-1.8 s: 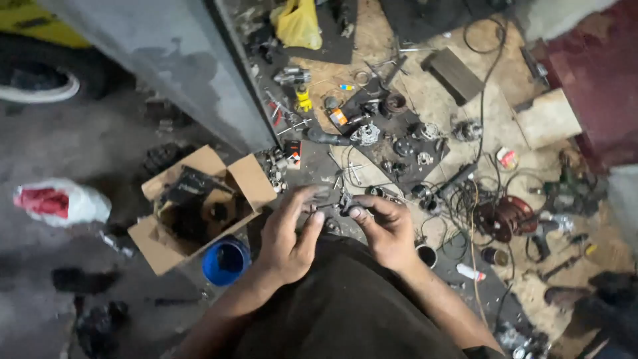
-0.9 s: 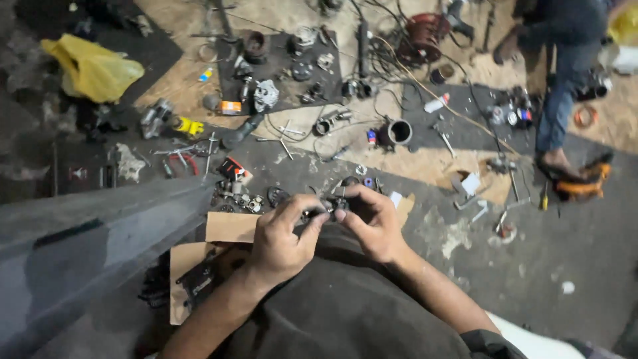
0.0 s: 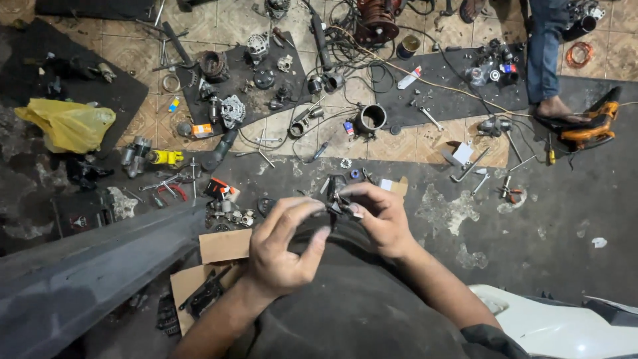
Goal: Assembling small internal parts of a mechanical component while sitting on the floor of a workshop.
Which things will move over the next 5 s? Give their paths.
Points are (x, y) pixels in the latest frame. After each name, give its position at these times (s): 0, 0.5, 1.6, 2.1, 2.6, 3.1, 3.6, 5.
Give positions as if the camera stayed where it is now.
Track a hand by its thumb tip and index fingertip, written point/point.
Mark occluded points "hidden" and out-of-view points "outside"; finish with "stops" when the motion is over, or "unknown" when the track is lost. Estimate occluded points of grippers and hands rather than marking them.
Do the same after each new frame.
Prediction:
carbon brush assembly with black lead: (337, 207) (388, 196) (409, 183) (424, 186) (435, 201) (442, 200) (438, 194) (313, 156)
left hand: (323, 230)/(318, 204) (385, 202)/(393, 174) (405, 191)/(412, 180) (412, 193)/(421, 185) (409, 201)/(428, 193) (428, 203)/(438, 201) (418, 193)/(434, 183) (301, 165)/(301, 146)
right hand: (349, 211)/(342, 196) (391, 203)/(389, 193) (416, 193)/(419, 178) (440, 195)/(459, 182) (451, 215)/(471, 203) (445, 207)/(454, 197) (449, 216)/(450, 207) (325, 175)/(341, 169)

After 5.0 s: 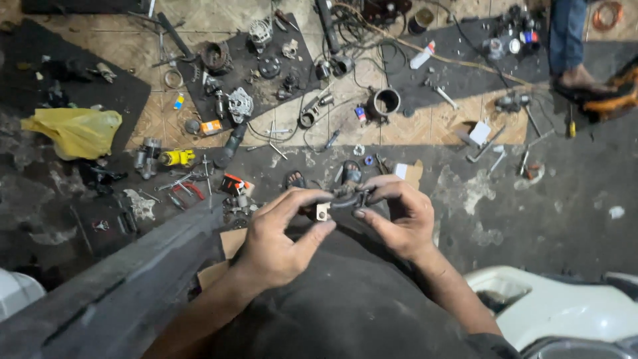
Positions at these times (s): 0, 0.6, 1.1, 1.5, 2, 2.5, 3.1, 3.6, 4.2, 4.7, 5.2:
carbon brush assembly with black lead: (344, 198) (306, 193) (296, 202) (287, 198) (290, 203) (252, 197) (294, 197) (380, 238) (393, 242) (376, 204) (336, 134)
left hand: (333, 219)/(332, 198) (264, 194)/(269, 192) (281, 203)/(283, 198) (271, 208)/(267, 197) (280, 207)/(280, 199) (259, 185)/(260, 183) (291, 205)/(295, 188) (371, 245)/(371, 224) (391, 250)/(389, 243) (373, 213)/(369, 203) (327, 138)/(331, 128)
right hand: (355, 210)/(372, 203) (319, 213)/(343, 166) (311, 226)/(347, 162) (316, 218)/(326, 198) (313, 203)/(309, 194) (368, 226)/(383, 204) (411, 251)/(406, 257) (391, 261)/(394, 222) (398, 244)/(400, 236) (390, 214)/(385, 197) (336, 143)/(336, 134)

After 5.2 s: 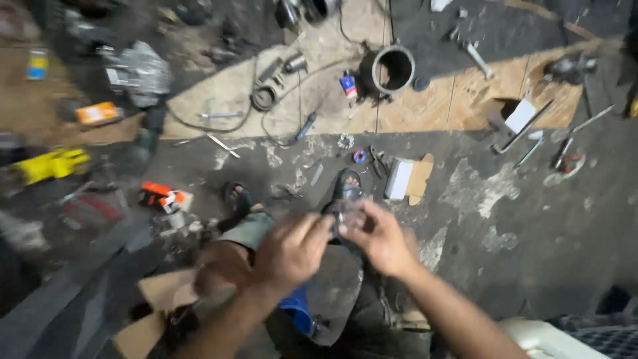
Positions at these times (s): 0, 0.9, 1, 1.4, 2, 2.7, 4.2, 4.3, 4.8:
carbon brush assembly with black lead: (341, 219) (314, 217) (316, 217) (304, 228) (297, 240) (298, 237) (286, 231) (285, 230) (314, 206)
round metal brush holder plate: (346, 141) (352, 173) (348, 176) (344, 201) (333, 212) (326, 223) (319, 211) (320, 213) (351, 192)
left hand: (323, 235)/(330, 215) (302, 226)/(306, 219) (306, 224)/(310, 217) (297, 233)/(303, 231) (295, 247)/(291, 250) (293, 243)/(288, 248) (290, 241)/(290, 230) (288, 238)/(290, 229) (214, 234)/(206, 206)
right hand: (342, 232)/(340, 213) (343, 187)/(351, 160) (337, 193)/(350, 171) (337, 216)/(337, 213) (313, 251)/(327, 222) (312, 258)/(320, 228) (307, 234)/(302, 217) (306, 235)/(300, 219) (325, 218)/(320, 200)

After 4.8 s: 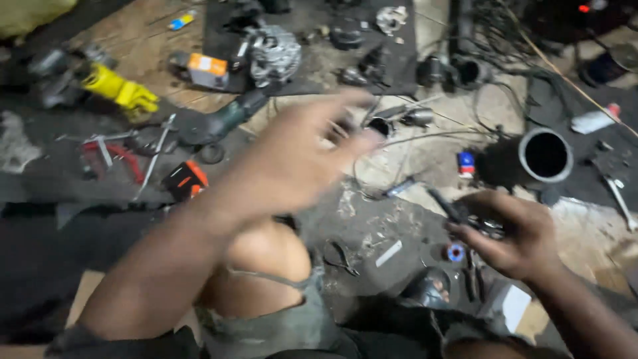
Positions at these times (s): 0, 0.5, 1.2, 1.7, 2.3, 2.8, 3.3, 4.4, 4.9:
carbon brush assembly with black lead: (451, 210) (461, 181) (362, 227) (392, 209) outside outside outside (371, 317) (404, 305)
round metal brush holder plate: (485, 227) (493, 194) (377, 238) (395, 228) stops
roll of black electrical tape: (210, 154) (210, 154) (231, 176) (274, 148) outside outside outside hidden hidden
left hand: (355, 144)/(360, 107) (233, 253)/(245, 238) (232, 190)/(230, 194) (259, 170)/(264, 155) outside outside outside unknown
right hand: (458, 233)/(465, 205) (472, 202)/(474, 187) (372, 238)/(372, 233) (400, 217)/(400, 215) outside outside outside (393, 346)/(385, 338) unknown

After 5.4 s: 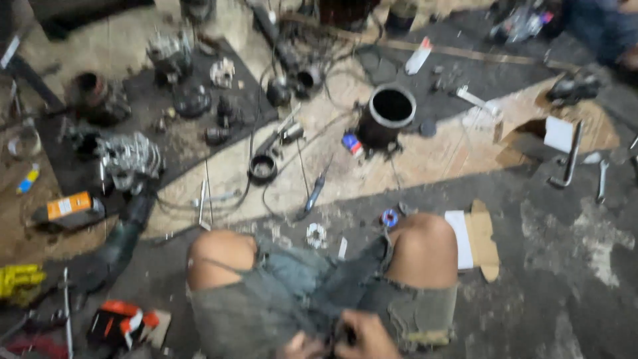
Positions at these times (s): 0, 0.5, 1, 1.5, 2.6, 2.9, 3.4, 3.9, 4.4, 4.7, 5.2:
carbon brush assembly with black lead: (326, 265) (337, 234) stops
roll of black electrical tape: (327, 346) (331, 272) (327, 272) (327, 277) (337, 281) (341, 287) (336, 274) (330, 279) (337, 281) (341, 283) (346, 284)
right hand: (344, 330)/(334, 323) (337, 306)/(337, 251) (328, 306)/(336, 250) (328, 309)/(326, 256) (336, 309)/(335, 260) (339, 319)/(338, 263) (340, 303)/(341, 248) (338, 307)/(330, 253) (337, 310)/(329, 259) (341, 316)/(337, 260) (337, 314)/(338, 259)

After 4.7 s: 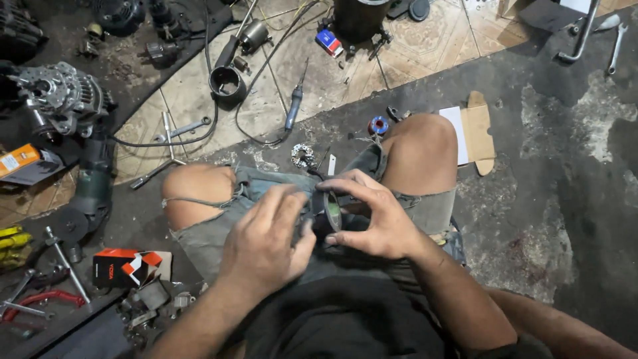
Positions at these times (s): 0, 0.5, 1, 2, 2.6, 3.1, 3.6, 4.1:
carbon brush assembly with black lead: (315, 171) (315, 171) (315, 171) (315, 171) (315, 171) (315, 171) (315, 171) (299, 163)
roll of black electrical tape: (327, 212) (332, 212) (335, 212) (337, 228) (319, 217) (319, 239) (277, 241) (257, 242)
left hand: (302, 225)/(304, 195) (323, 218)/(331, 202) (320, 217)/(322, 203) (312, 226)/(316, 201) (312, 237)/(314, 211) (327, 249)/(321, 219) (290, 239)/(290, 231) (271, 244)/(272, 236)
right hand: (331, 244)/(320, 189) (327, 243)/(321, 188) (332, 243)/(325, 188) (358, 259)/(331, 206) (350, 233)/(338, 209) (334, 235)/(330, 230) (331, 206)/(333, 201) (304, 167)/(309, 164)

